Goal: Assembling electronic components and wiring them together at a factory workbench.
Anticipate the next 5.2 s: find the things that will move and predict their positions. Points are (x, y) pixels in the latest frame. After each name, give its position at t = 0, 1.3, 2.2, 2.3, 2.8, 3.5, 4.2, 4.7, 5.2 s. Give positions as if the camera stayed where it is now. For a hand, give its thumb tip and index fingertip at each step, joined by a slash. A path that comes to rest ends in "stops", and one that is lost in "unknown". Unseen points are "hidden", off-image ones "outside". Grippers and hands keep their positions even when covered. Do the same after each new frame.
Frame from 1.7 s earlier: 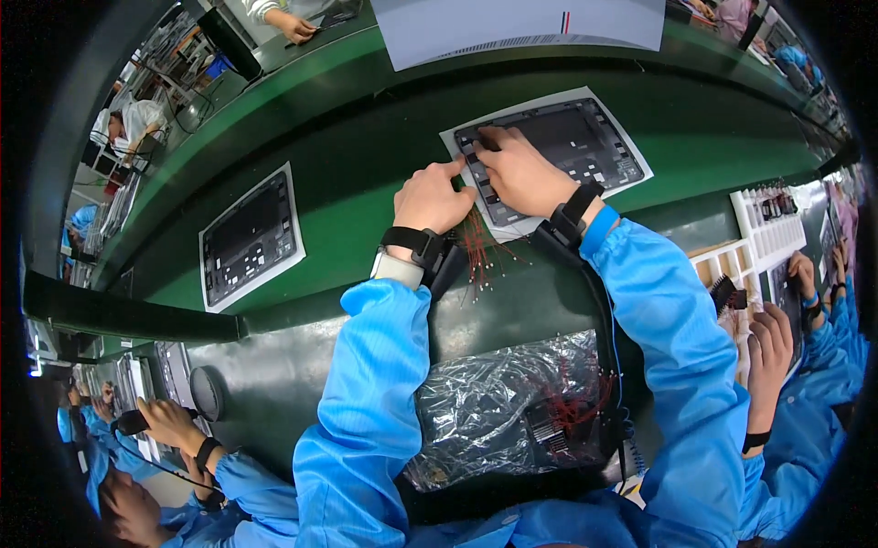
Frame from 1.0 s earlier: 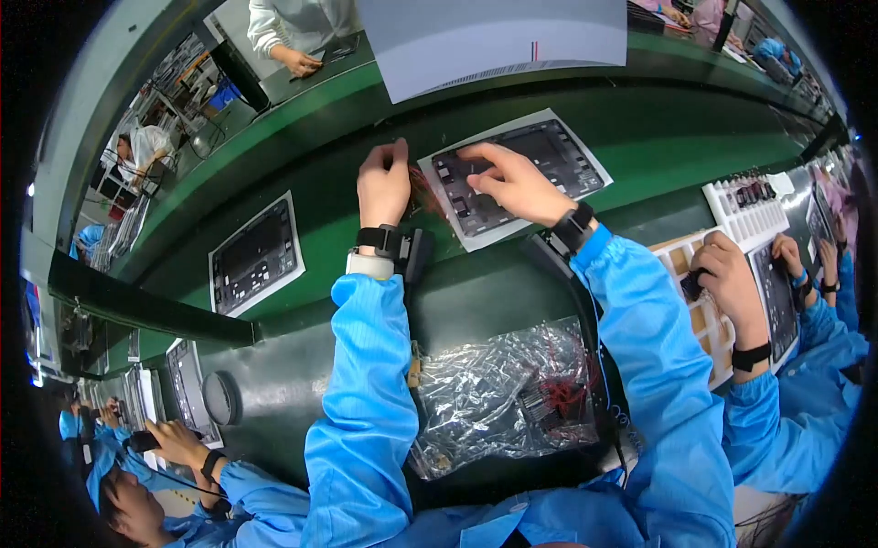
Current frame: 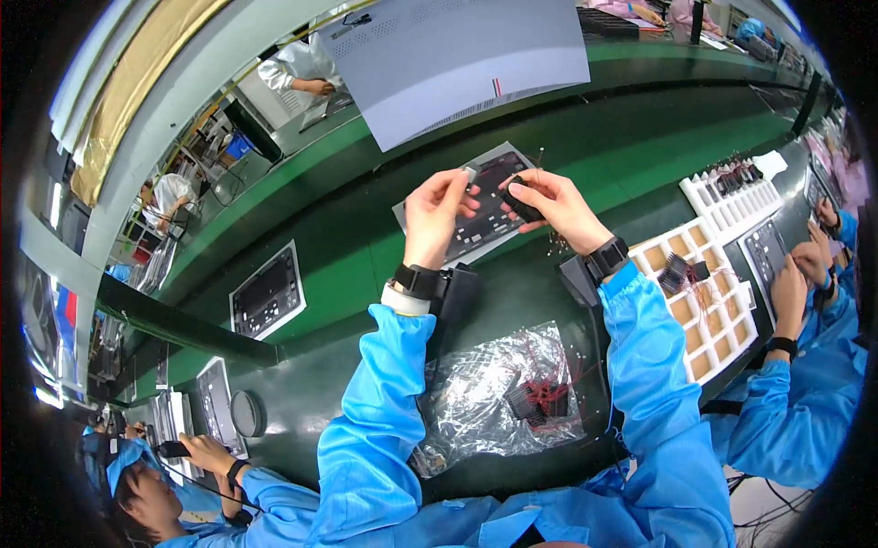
bundle of small black speakers with red wires: (521, 203) (567, 169) (518, 235) (516, 255) (509, 297) stops
left hand: (465, 177)/(471, 174) (486, 173)/(464, 178) (451, 158)/(446, 163) (451, 174)/(454, 173) (433, 507)/(438, 498) (457, 543)/(454, 539) outside/(440, 547) (650, 541)/(678, 492) (601, 489)/(601, 430)
right hand: (515, 188)/(505, 187) (558, 153)/(552, 158) (513, 244)/(515, 231) (509, 264)/(509, 250) (526, 289)/(517, 244) (641, 522)/(636, 519) (663, 523)/(643, 525) (679, 362)/(604, 304) (615, 286)/(587, 280)

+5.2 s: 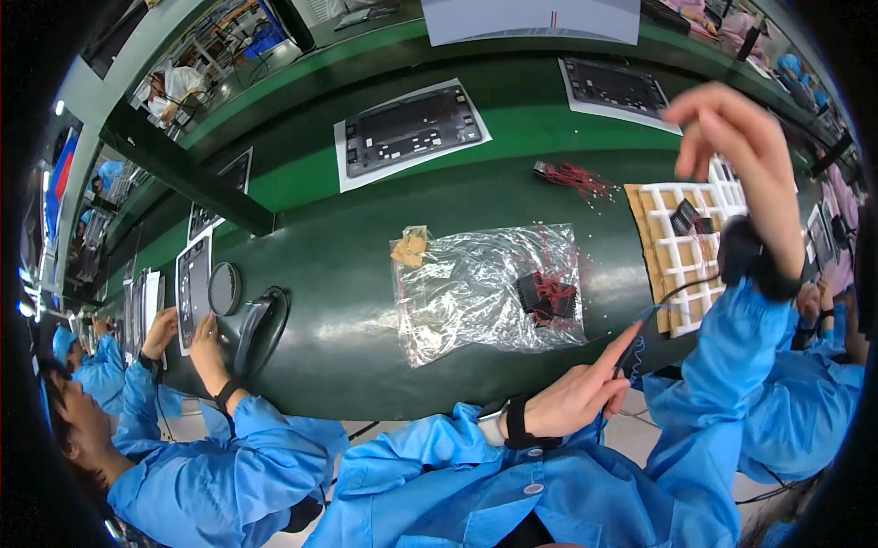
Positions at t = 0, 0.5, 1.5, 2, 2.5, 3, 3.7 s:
left hand: (624, 384)/(630, 321) (618, 395)/(630, 348) (610, 462)/(604, 464) (468, 387)/(491, 379) (571, 449)/(574, 440) (536, 256)/(540, 259) (540, 173)/(547, 168)
right hand: (703, 118)/(676, 126) (590, 448)/(603, 439) (654, 389)/(654, 389) (776, 275)/(743, 277) unknown

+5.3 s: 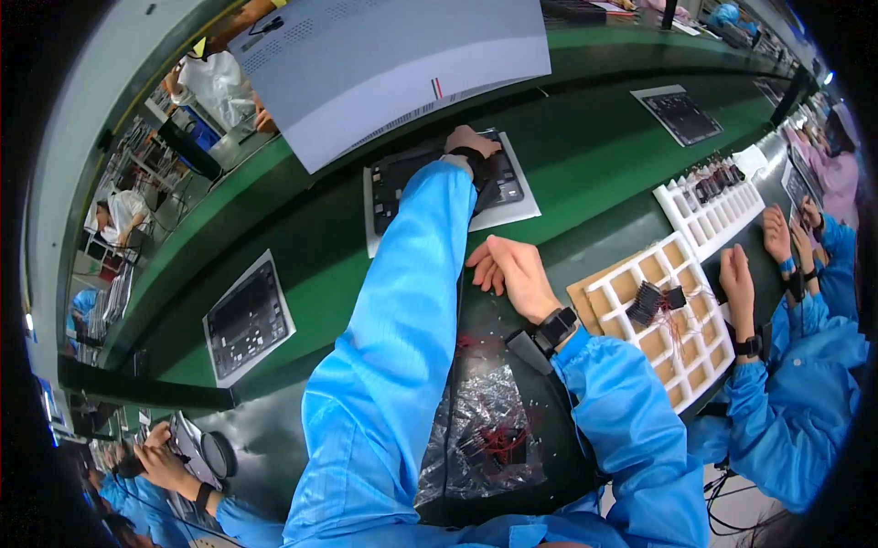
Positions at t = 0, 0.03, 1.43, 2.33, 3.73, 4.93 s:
left hand: (501, 146)/(481, 145) (503, 147)/(480, 144) (467, 139)/(458, 142) (457, 153)/(443, 163) (410, 166)/(403, 173) (355, 302)/(358, 299)
right hand: (494, 237)/(477, 264) (494, 238)/(477, 265) (494, 238)/(478, 266) (495, 236)/(476, 262) (490, 231)/(472, 261) (481, 249)/(473, 257)

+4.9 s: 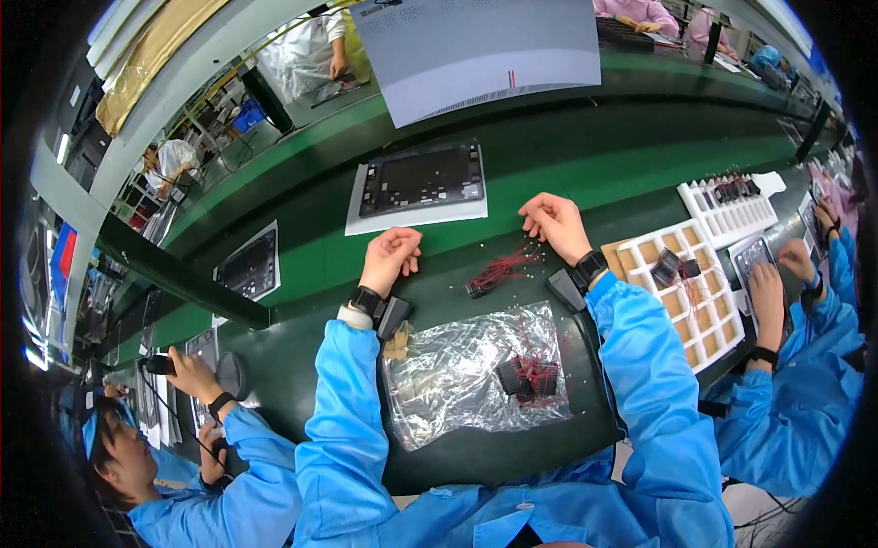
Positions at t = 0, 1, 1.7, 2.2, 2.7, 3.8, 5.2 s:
right hand: (532, 207)/(525, 214) (636, 144)/(552, 144) (535, 249)/(533, 215) (532, 184)/(536, 165) (534, 194)/(548, 180) (544, 217)/(550, 201) (521, 238)/(521, 185)

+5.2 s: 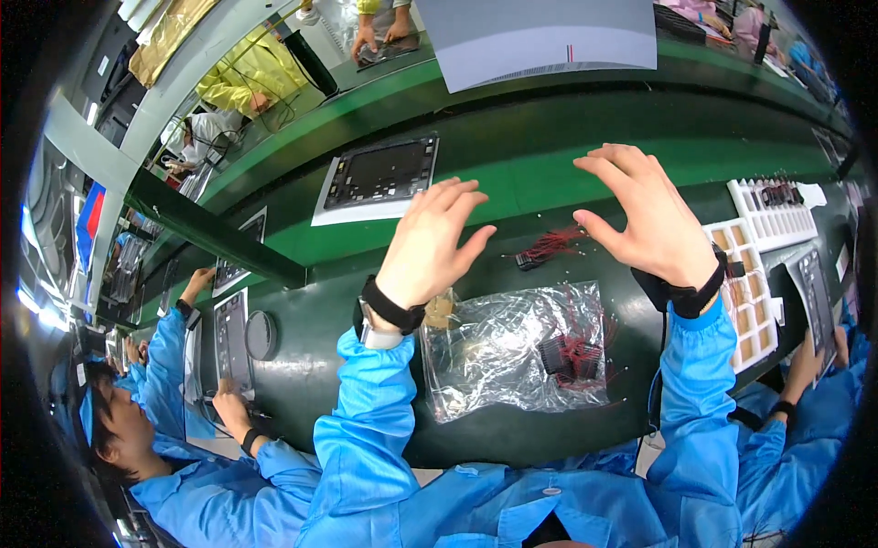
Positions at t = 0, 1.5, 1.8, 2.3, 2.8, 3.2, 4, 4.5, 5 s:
bundle of small black speakers with red wires: (546, 248) (546, 248) (546, 241) (545, 242) (553, 235) (564, 224) (590, 217) (584, 209) (577, 189)
small black wired speaker: hidden hidden hidden hidden hidden hidden hidden (550, 199) (541, 126)
left hand: (486, 231)/(483, 200) (548, 272)/(555, 235) (536, 256)/(545, 230) (538, 247)/(538, 212) (529, 244)/(532, 221) (518, 229)/(540, 205) (560, 213)/(552, 207) (545, 201)/(546, 190) (551, 133)/(548, 130)
right hand: (591, 213)/(595, 162) (575, 246)/(582, 219) (572, 250)/(579, 224) (548, 260)/(556, 229) (547, 252)/(551, 227) (562, 235)/(560, 214) (592, 229)/(601, 217) (587, 219)/(593, 205) (570, 187)/(566, 188)

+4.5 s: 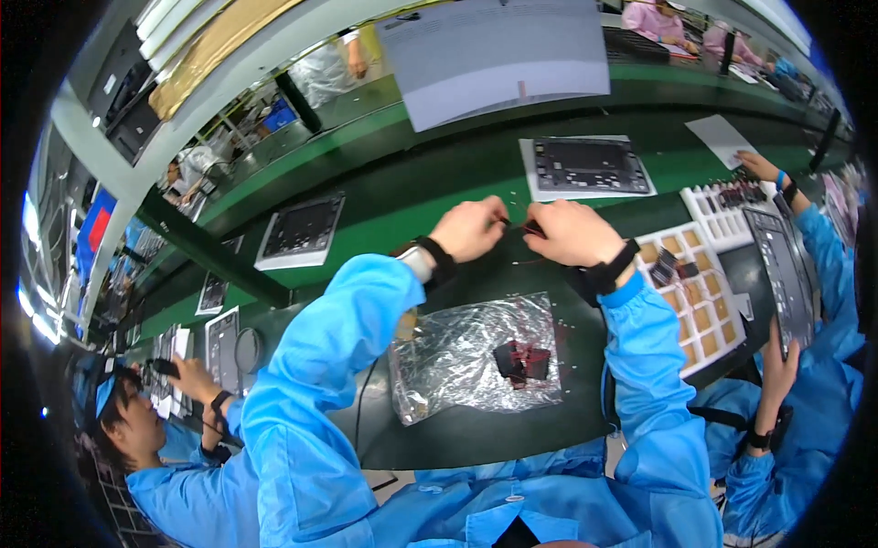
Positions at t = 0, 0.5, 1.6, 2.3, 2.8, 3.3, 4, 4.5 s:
small black wired speaker: (503, 222) (493, 158) hidden hidden hidden hidden hidden hidden
left hand: (499, 224)/(500, 214) (501, 164)/(501, 161) (620, 163)/(610, 164) (609, 166)/(588, 157) (585, 160)/(570, 160) (587, 168)/(565, 156) (583, 171)/(564, 163) (573, 171)/(567, 166)
right hand: (534, 237)/(541, 224) (523, 210)/(521, 212) (535, 235)/(543, 217) (528, 241)/(538, 219) (514, 234)/(520, 216) (529, 231)/(536, 218) (529, 231)/(534, 224) (524, 228)/(527, 222)

